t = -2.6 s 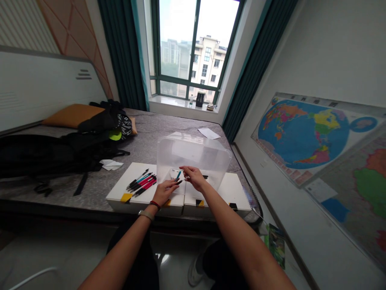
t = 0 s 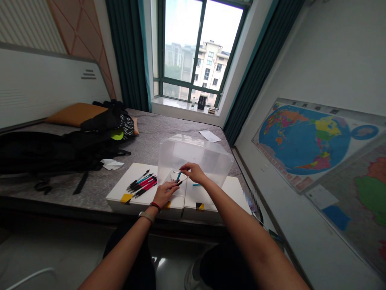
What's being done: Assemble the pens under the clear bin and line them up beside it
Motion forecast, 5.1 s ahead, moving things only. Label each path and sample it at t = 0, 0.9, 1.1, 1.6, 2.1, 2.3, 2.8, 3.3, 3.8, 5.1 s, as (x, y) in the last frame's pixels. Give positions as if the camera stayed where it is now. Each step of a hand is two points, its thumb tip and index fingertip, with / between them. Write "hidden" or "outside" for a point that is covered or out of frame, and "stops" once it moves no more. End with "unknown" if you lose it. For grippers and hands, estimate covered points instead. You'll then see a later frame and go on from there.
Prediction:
blue pen barrel: (179, 176) (178, 181) (180, 181) (190, 177) (195, 178) (196, 178) (194, 179) (192, 182) (191, 182) (192, 179)
thin white pen refill: (184, 180) hidden hidden (178, 173) (183, 178) (185, 179) (184, 179) hidden hidden hidden
right hand: (182, 171)/(180, 170) (180, 183)/(178, 181) (182, 183)/(181, 182) (193, 177)/(191, 177) (199, 176)/(199, 177) (199, 176)/(200, 178) (197, 177)/(199, 179) (192, 179)/(192, 180) (190, 180)/(190, 181) (185, 181)/(183, 185)

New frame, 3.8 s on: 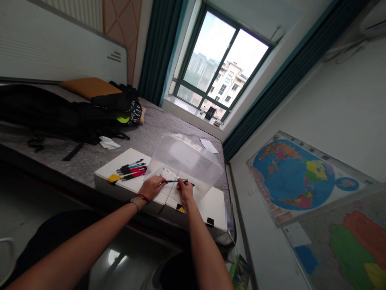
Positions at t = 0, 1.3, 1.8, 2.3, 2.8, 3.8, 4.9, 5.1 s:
right hand: (180, 179)/(179, 181) (174, 178)/(171, 183) (174, 180)/(171, 182) (171, 181)/(169, 184) (178, 179)/(175, 183) (176, 180)/(173, 186) stops

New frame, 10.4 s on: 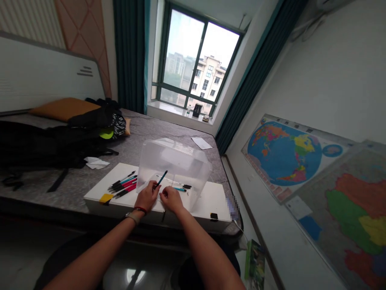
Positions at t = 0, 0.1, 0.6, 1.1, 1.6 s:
right hand: (162, 194)/(163, 195) (163, 194)/(164, 195) (184, 186)/(182, 182) (182, 180)/(179, 179) (179, 182)/(177, 182)

